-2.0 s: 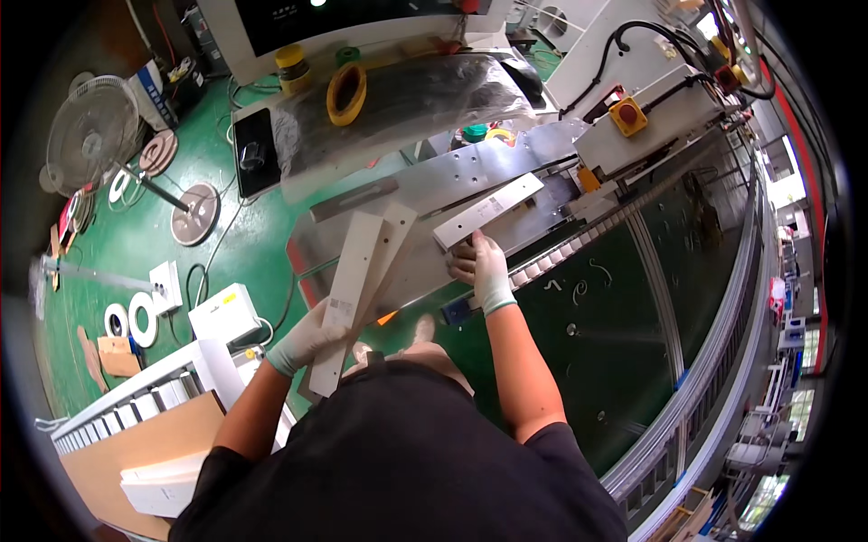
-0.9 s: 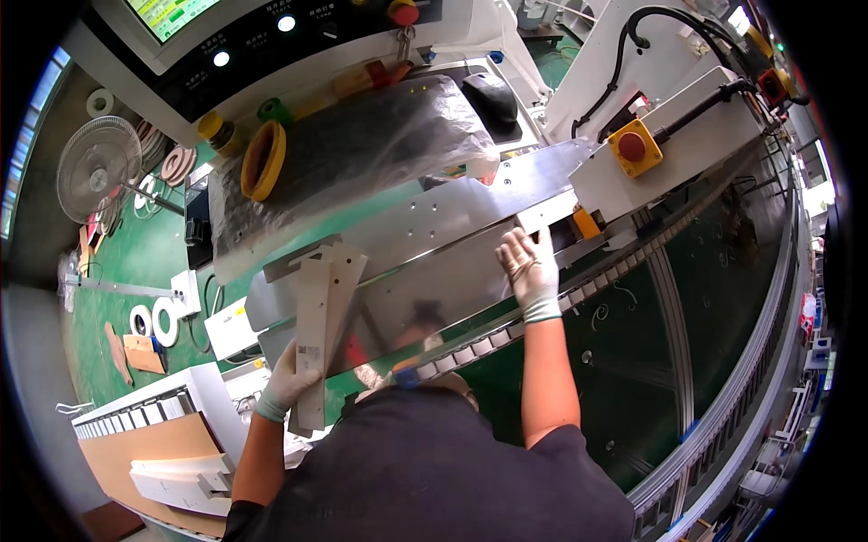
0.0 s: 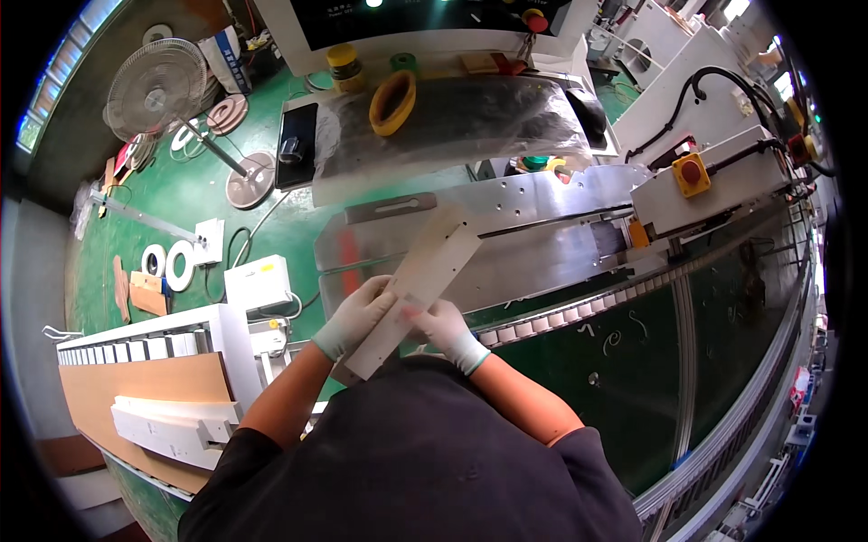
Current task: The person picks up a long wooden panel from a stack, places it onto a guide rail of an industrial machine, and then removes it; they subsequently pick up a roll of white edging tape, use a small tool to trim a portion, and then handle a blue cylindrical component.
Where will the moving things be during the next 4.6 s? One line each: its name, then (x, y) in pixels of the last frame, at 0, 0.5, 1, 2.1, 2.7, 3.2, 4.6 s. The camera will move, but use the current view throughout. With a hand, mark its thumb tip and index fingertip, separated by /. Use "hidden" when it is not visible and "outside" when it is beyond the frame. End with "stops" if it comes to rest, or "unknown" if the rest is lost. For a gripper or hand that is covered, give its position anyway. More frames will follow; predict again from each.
short white panel: (415, 299) (536, 240) (539, 235) (540, 236) (607, 218) hidden hidden
white drilled panel: (422, 251) (398, 286) (398, 282) (394, 264) (397, 262) (407, 257) (520, 241)
left hand: (391, 294)/(393, 280) (383, 288)/(391, 278) (379, 289)/(386, 280) (378, 267)/(382, 260) (382, 263)/(384, 257) (385, 256)/(391, 249) (396, 268)/(398, 253)
right hand: (406, 308)/(405, 312) (550, 242)/(535, 250) (493, 263)/(512, 258) (481, 266)/(504, 264) (613, 230)/(589, 230) (503, 248)/(494, 245) (501, 261)/(523, 253)

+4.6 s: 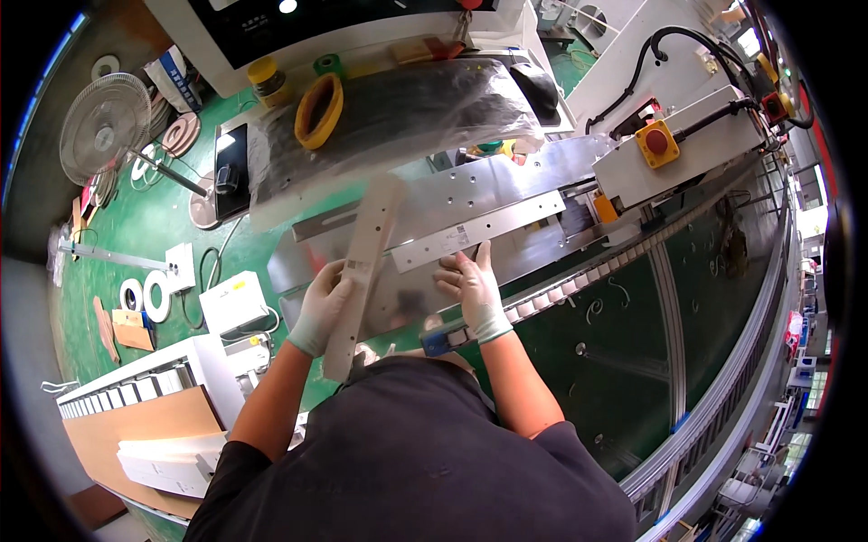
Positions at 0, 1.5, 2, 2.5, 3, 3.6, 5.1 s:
white drilled panel: (479, 230) (587, 189) hidden hidden hidden hidden hidden
white drilled panel: (361, 278) (356, 269) (369, 273) (454, 264) (482, 228) (483, 228) hidden
white drilled panel: hidden (383, 238) (368, 261) (352, 285) (347, 292) (347, 293) (371, 283)
left hand: (351, 279)/(353, 262) (345, 272)/(349, 260) (348, 267)/(356, 258) (340, 293)/(345, 276) (331, 300)/(336, 285) (330, 301)/(337, 286) (353, 289)/(358, 276)
right hand: (461, 255)/(484, 241) (567, 198)/(565, 187) (414, 263)/(406, 270) (471, 266)/(465, 267) (473, 260)/(478, 249) (407, 280)/(408, 279) (447, 251)/(447, 238)

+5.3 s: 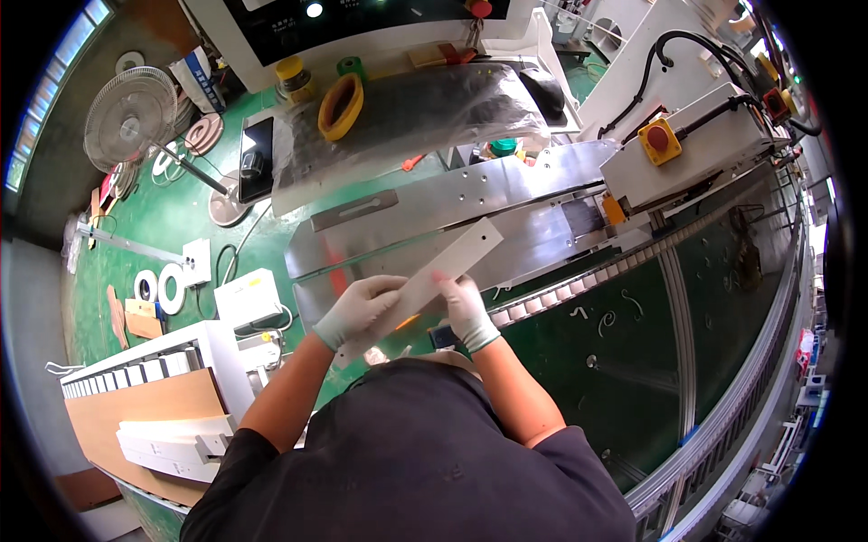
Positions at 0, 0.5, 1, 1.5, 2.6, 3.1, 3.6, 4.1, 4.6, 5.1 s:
white drilled panel: (420, 287) (489, 243) (479, 233) (478, 230) (560, 205) (592, 197) hidden hidden hidden hidden
long white panel: hidden hidden hidden hidden hidden hidden hidden (163, 457) (199, 464) (201, 491)
left hand: (396, 296)/(405, 284) (365, 284)/(375, 284) (371, 296)/(374, 289) (370, 286)/(374, 283) (369, 291)/(371, 285) (370, 292)/(371, 287) (377, 294)/(379, 280) (174, 426)/(172, 442) (206, 471)/(216, 467) (218, 492)/(222, 480)
right hand: (440, 271)/(431, 275) (531, 222)/(524, 228) (496, 249)/(501, 237) (473, 269)/(483, 250) (566, 233)/(557, 219) (584, 219)/(586, 209) (474, 233)/(475, 217) (435, 215)/(440, 213) stops

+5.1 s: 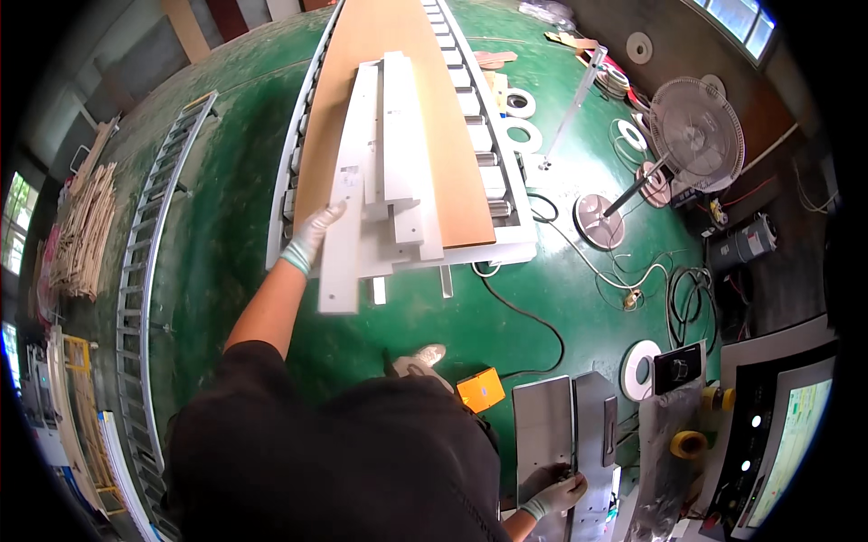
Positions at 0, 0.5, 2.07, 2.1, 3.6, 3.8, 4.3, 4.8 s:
long white panel: (349, 183) (504, 275) outside outside hidden hidden hidden hidden
long white panel: (399, 129) (399, 129) (399, 129) (399, 129) (399, 129) (399, 129) (397, 125) (542, 288)
left hand: (345, 205)/(356, 207) (511, 325)/(521, 319) (542, 533)/(561, 531) (541, 541)/(560, 539) (483, 201)/(490, 178) (382, 136)/(363, 125) (397, 145)/(393, 137) (416, 301)/(447, 277)
right hand: (582, 478)/(582, 477) (533, 424)/(542, 406) outside outside outside outside outside outside

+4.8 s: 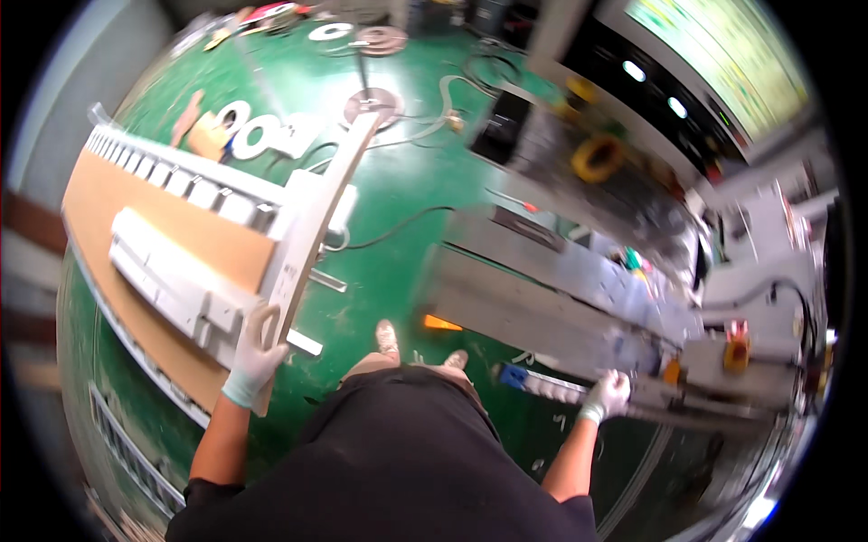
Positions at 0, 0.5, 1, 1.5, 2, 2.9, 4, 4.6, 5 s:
long white panel: (315, 237) (471, 325) (524, 299) (576, 317) (611, 329) hidden hidden hidden hidden
long white panel: hidden hidden hidden hidden hidden hidden (141, 302) (410, 345) (497, 307)
left hand: (281, 349)/(275, 309) (363, 375)/(388, 361) (499, 321)/(520, 302) (582, 333)/(597, 314) (601, 343)/(617, 324) (421, 257)/(429, 243) (172, 351)/(182, 358) (281, 342)/(285, 349) (373, 253)/(374, 237)
right hand: (614, 372)/(615, 374) (601, 376)/(601, 378) (617, 380)/(617, 382) (615, 384)/(614, 387) (617, 385)/(617, 386) (622, 378)/(624, 377) (510, 301)/(508, 316) (544, 290)/(538, 276) (607, 352)/(602, 342)

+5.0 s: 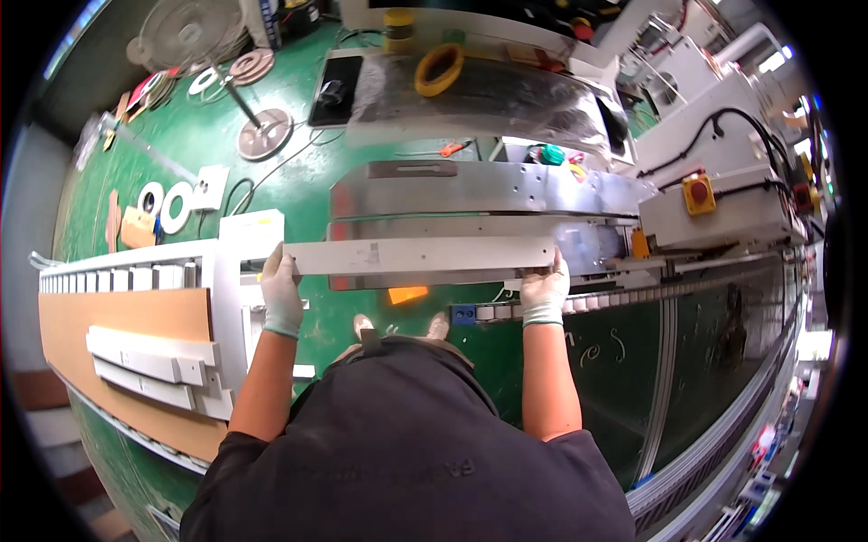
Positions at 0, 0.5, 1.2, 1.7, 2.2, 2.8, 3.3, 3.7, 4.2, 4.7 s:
long white panel: (420, 253) (474, 230) (576, 229) (617, 221) hidden hidden hidden hidden hidden hidden
long white panel: (147, 346) (147, 346) (147, 346) (147, 346) (147, 346) (160, 297) (416, 272) (492, 234) (523, 224) (581, 225)
left hand: (287, 256)/(285, 242) (360, 256)/(362, 226) (425, 259)/(433, 231) (433, 253)/(439, 233) (161, 311)/(142, 322) (209, 378)/(175, 363) (301, 367)/(309, 338) (376, 263)/(392, 232) (400, 271)/(400, 235) (390, 284)/(385, 247)
right hand: (561, 250)/(553, 243) (504, 255)/(484, 244) (609, 258)/(601, 250) (605, 233)/(603, 230) (517, 223)/(523, 211) (479, 219)/(486, 206) (530, 230)/(533, 222) (545, 261)/(532, 249) (542, 239)/(531, 223) (559, 253)/(549, 236)

